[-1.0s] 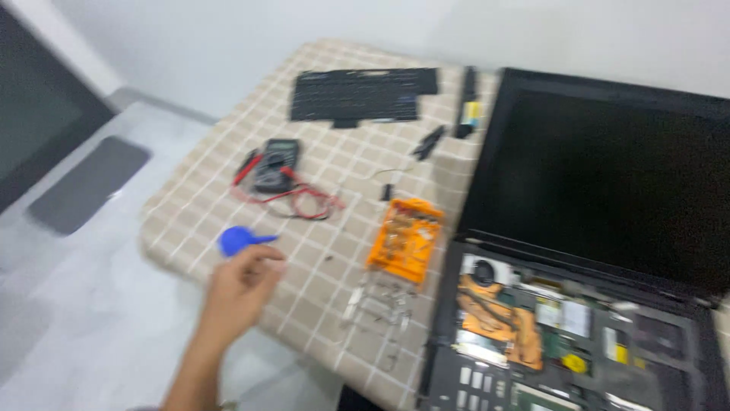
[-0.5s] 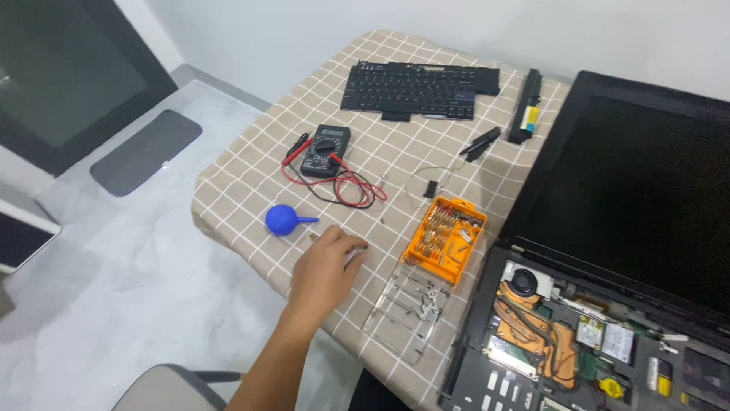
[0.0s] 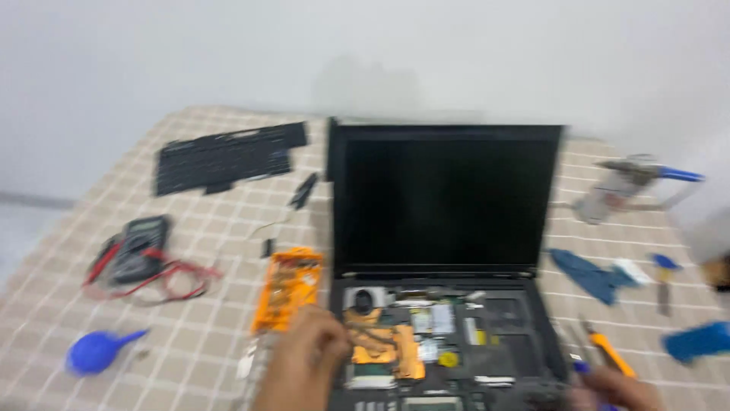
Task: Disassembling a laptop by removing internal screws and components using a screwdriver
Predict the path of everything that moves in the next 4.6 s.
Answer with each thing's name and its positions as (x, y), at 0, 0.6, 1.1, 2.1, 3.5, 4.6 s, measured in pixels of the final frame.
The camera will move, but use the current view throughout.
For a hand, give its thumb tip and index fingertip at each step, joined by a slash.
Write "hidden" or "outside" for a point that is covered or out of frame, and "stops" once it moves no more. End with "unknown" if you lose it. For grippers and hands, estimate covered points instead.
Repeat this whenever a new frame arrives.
small black plastic piece: hidden hidden (595, 380) hidden (558, 130) (561, 128)
left hand: (342, 342)/(342, 345) (560, 367)/(550, 376) (571, 348)/(561, 351) (544, 124)/(542, 123) (558, 130)/(555, 125) (560, 130)/(561, 124)
right hand: (549, 394)/(552, 389) (560, 381)/(557, 372) (610, 389)/(601, 380) (560, 133)/(565, 129) (557, 136)/(568, 120) (567, 134)/(572, 119)

